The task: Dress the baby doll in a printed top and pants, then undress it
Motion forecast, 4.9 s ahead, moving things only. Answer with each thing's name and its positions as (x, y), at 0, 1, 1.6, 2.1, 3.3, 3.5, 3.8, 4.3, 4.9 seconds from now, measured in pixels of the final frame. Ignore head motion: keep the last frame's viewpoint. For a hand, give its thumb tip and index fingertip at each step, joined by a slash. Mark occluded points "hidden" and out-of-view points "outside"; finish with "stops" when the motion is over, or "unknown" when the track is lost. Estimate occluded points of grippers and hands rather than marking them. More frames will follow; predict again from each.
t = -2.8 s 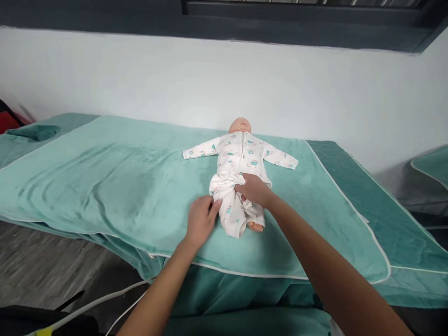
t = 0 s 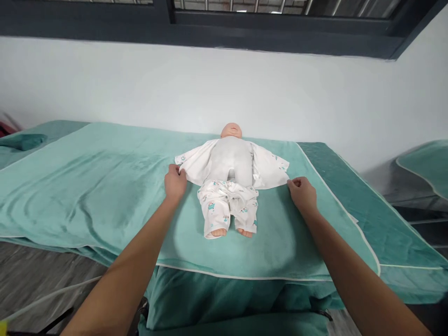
white printed baby top: (263, 167) (268, 161) (254, 165) (271, 163) (261, 151) stops
left hand: (181, 171)/(180, 170) (205, 144)/(204, 146) (190, 148)/(191, 144) (209, 161)/(212, 158) (182, 177)/(186, 166) (192, 172)/(195, 166) (210, 179)/(210, 179) (212, 193)/(210, 195) (210, 177)/(207, 178)
right hand: (289, 181)/(291, 183) (251, 149)/(246, 143) (258, 150)/(254, 143) (252, 165)/(248, 153) (255, 164)/(253, 171) (249, 174)/(256, 185) (250, 190)/(251, 190) (250, 180)/(256, 183) (250, 168)/(254, 173)

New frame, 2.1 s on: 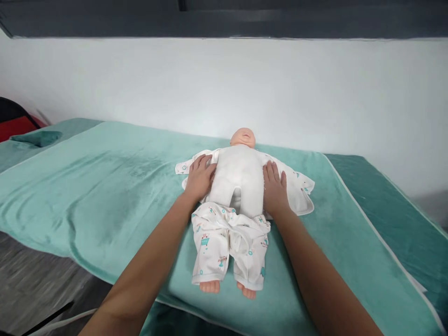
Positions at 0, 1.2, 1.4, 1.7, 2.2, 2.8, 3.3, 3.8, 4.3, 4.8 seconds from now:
white printed baby pants: (230, 238) (230, 238) (230, 238) (230, 236) (231, 239) (232, 226) (230, 219) (230, 220) (229, 219) (233, 219)
white printed baby top: (291, 189) (279, 179) (281, 188) stops
left hand: (213, 173)/(218, 168) (180, 189)/(186, 177) (190, 186)/(195, 179) (210, 199)/(209, 198) (209, 221)/(207, 221) (208, 198)/(206, 197) (210, 178)/(208, 180) (210, 191)/(212, 184) (214, 198)/(213, 184) (216, 201)/(218, 185)
right hand: (265, 182)/(261, 166) (268, 185)/(265, 192) (259, 199)/(268, 214) (258, 223)/(261, 222) (260, 208)/(268, 211) (261, 190)/(267, 196) (262, 190)/(265, 196) (259, 205)/(261, 205) (256, 210)/(260, 209) (260, 199)/(266, 197)

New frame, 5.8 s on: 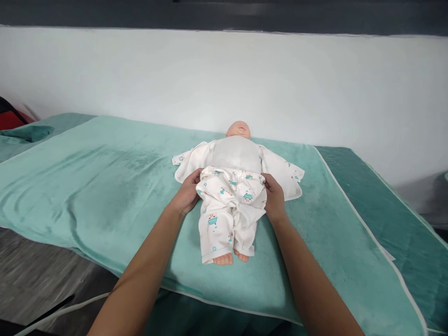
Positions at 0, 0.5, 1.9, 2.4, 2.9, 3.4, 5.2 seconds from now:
left hand: (214, 183)/(212, 174) (206, 177)/(212, 180) (215, 158)/(212, 160) (215, 146)/(211, 150) (223, 151)/(219, 151) (218, 142)/(212, 145) (217, 155)/(221, 143)
right hand: (258, 183)/(254, 179) (263, 179)/(262, 176) (256, 167)/(258, 166) (254, 153)/(258, 159) (251, 153)/(253, 157) (249, 143)/(253, 150) (251, 151)/(244, 146)

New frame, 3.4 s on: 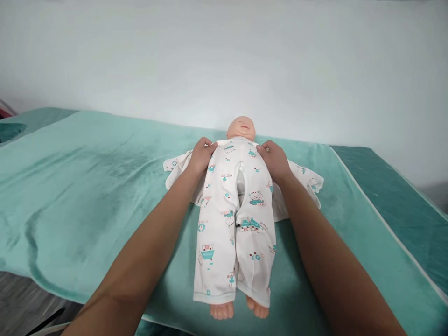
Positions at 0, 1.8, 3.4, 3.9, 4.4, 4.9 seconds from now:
white printed baby pants: (235, 215) (235, 210) (233, 208) (231, 209) stops
left hand: (218, 143)/(212, 147) (217, 159)/(222, 145) (213, 174)/(218, 170) unknown
right hand: (256, 145)/(261, 154) (260, 155)/(250, 149) (262, 171)/(257, 174) unknown

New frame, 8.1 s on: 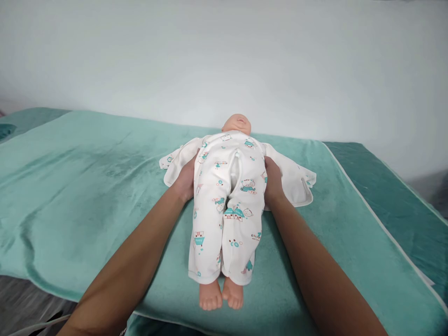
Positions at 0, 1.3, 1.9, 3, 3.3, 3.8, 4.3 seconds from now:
white printed baby pants: (228, 201) (227, 200) (227, 201) (225, 206) (225, 206) (223, 200) (222, 212)
left hand: (209, 152)/(217, 154) (209, 156)/(213, 157) (212, 135)/(212, 137) (206, 188)/(210, 176) (190, 267)/(193, 248) (182, 274)/(184, 271) (167, 298)/(168, 290)
right hand: (257, 160)/(254, 162) (258, 164)/(253, 156) (256, 140)/(253, 140) (249, 198)/(253, 169) (229, 294)/(219, 274) (214, 270)/(202, 274) (218, 316)/(201, 318)

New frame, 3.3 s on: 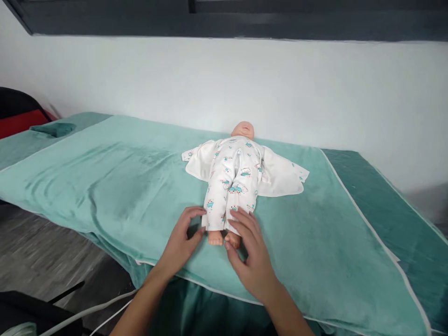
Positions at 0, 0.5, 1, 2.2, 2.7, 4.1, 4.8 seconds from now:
left hand: (204, 226)/(207, 213) (200, 224)/(201, 225) (190, 238)/(190, 234) (238, 241)/(242, 240) (214, 207)/(217, 208) (222, 155)/(226, 143) (217, 190)/(223, 185)
right hand: (232, 240)/(226, 221) (222, 226)/(214, 226) (224, 249)/(213, 244) (257, 243)/(254, 247) (260, 232)/(260, 242) (260, 153)/(253, 144) (250, 202)/(243, 198)

